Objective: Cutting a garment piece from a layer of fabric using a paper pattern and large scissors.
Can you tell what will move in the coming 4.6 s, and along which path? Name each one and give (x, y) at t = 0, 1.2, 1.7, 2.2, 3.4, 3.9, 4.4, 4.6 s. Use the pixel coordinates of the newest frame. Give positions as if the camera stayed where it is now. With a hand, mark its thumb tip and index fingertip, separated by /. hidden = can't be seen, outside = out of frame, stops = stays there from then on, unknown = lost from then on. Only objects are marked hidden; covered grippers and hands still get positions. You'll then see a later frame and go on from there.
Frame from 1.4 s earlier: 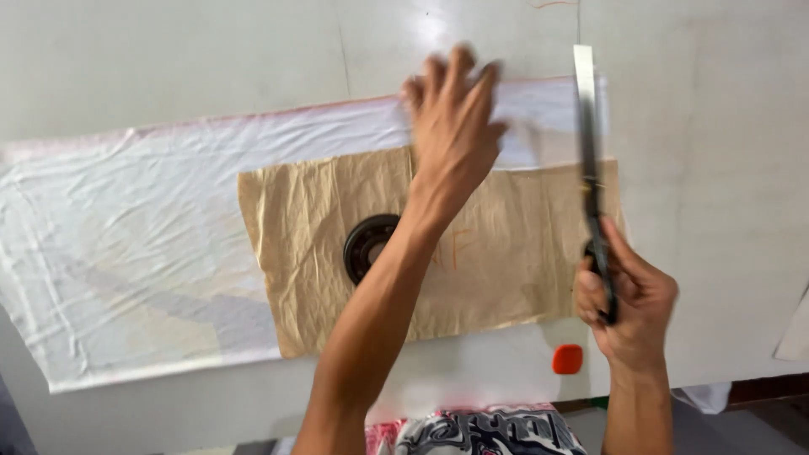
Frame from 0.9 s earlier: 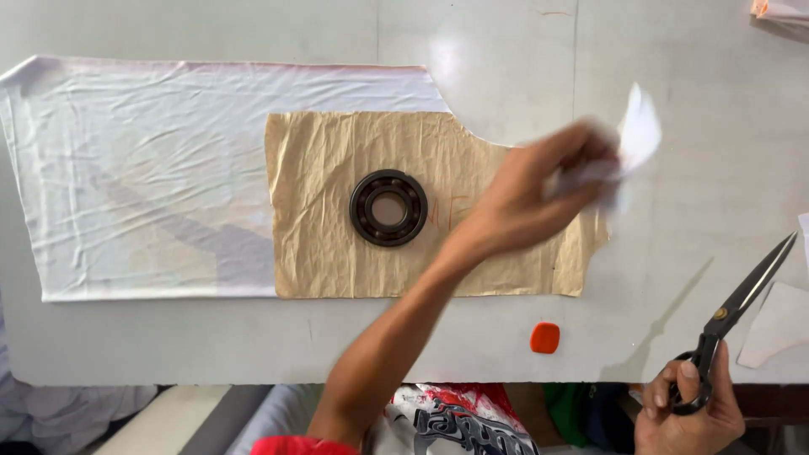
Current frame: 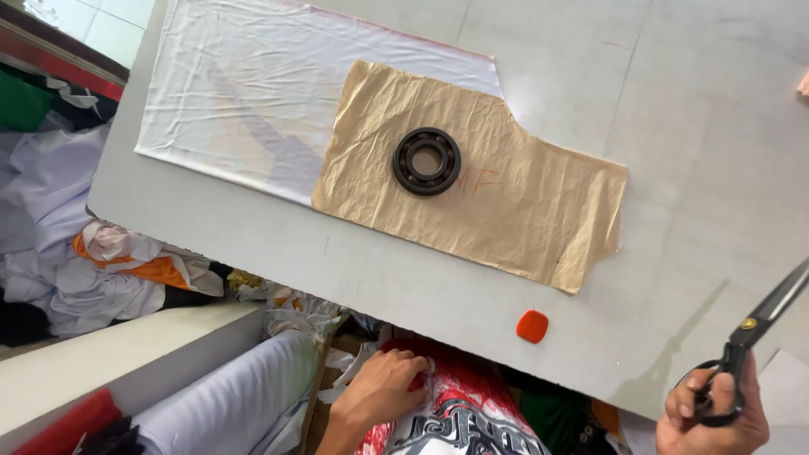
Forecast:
large black tailor's scissors: (746, 331) (605, 161) (613, 156) (603, 155) (582, 138) (581, 141) (573, 138) (569, 136)
left hand: (421, 392)/(430, 370) (213, 249)/(215, 283) (227, 236)/(226, 255) (228, 231)/(226, 248) (231, 228)/(205, 268) (229, 230)/(203, 271) (228, 236)/(200, 288) (226, 235)/(202, 289)
right hand: (721, 368)/(737, 336) (649, 196)/(629, 167) (681, 168)/(636, 158) (667, 182)/(623, 150) (631, 170)/(597, 128) (629, 175)/(595, 131) (620, 170)/(586, 129) (615, 168)/(582, 128)

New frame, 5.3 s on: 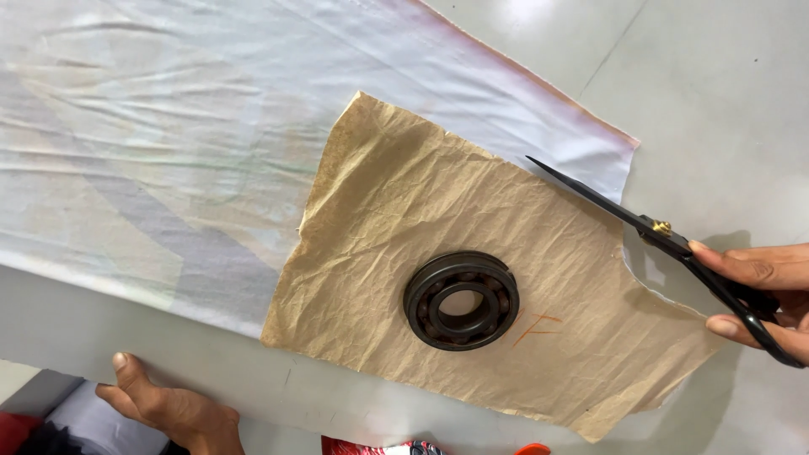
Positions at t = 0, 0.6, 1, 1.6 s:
large black tailor's scissors: (662, 236) (657, 228) (651, 223) (641, 215)
right hand: (710, 324)/(690, 240) (706, 317)/(685, 230) (703, 314)/(684, 225) (692, 306)/(667, 215)

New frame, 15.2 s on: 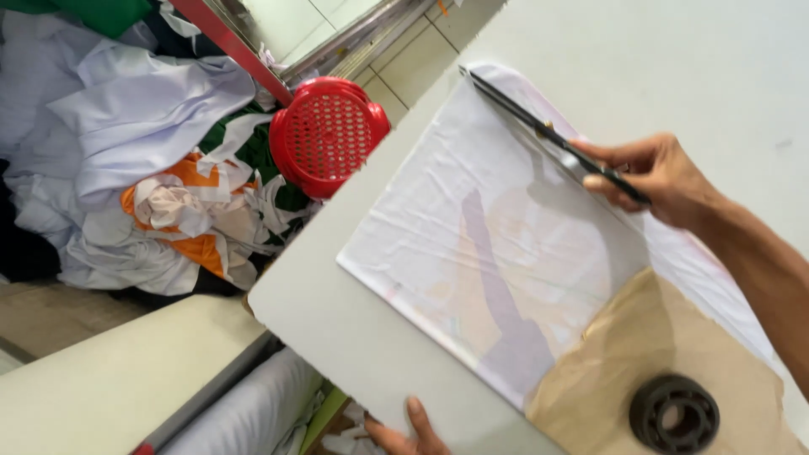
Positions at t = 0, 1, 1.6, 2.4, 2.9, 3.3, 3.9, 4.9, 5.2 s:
large black tailor's scissors: (551, 136) (587, 308) (351, 421) (340, 364) (337, 365) (350, 350) (358, 338) (374, 321) (385, 313)
left hand: (406, 396)/(375, 404) (237, 251)/(228, 235) (392, 265)/(423, 148) (380, 286)/(434, 178) stops
right hand: (587, 188)/(571, 146) (580, 397)/(602, 338) outside/(342, 447) (278, 419)/(329, 386) (274, 416)/(329, 390) (291, 400)/(341, 369) (300, 391)/(348, 357) (313, 368)/(364, 344) (330, 365)/(373, 334)

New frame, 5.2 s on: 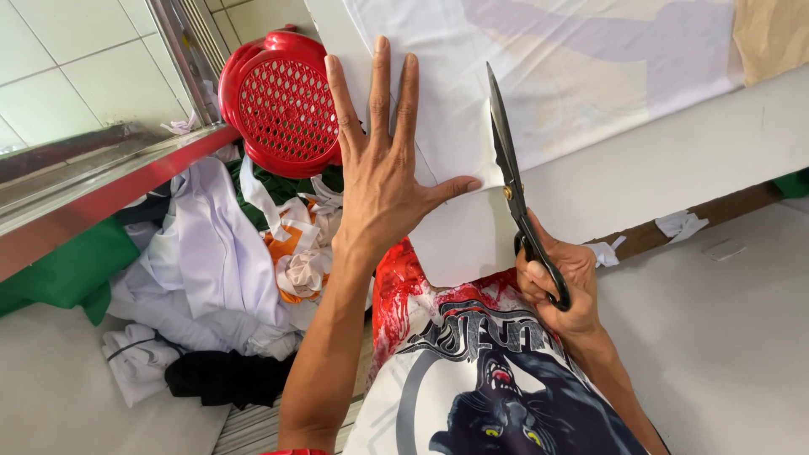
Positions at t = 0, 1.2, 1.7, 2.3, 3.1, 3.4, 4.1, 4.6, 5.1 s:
large black tailor's scissors: (514, 193) (511, 172) (506, 153) (504, 134) (499, 117) (499, 106) (490, 83) (487, 68) (484, 56)
right hand: (530, 272)/(526, 215) (526, 250)/(525, 194) (519, 236)/(524, 178) (517, 219)/(519, 161) (516, 202)/(518, 143) (520, 189)/(516, 132) (511, 170)/(507, 111) (508, 157)/(505, 96) (504, 148)/(504, 85)

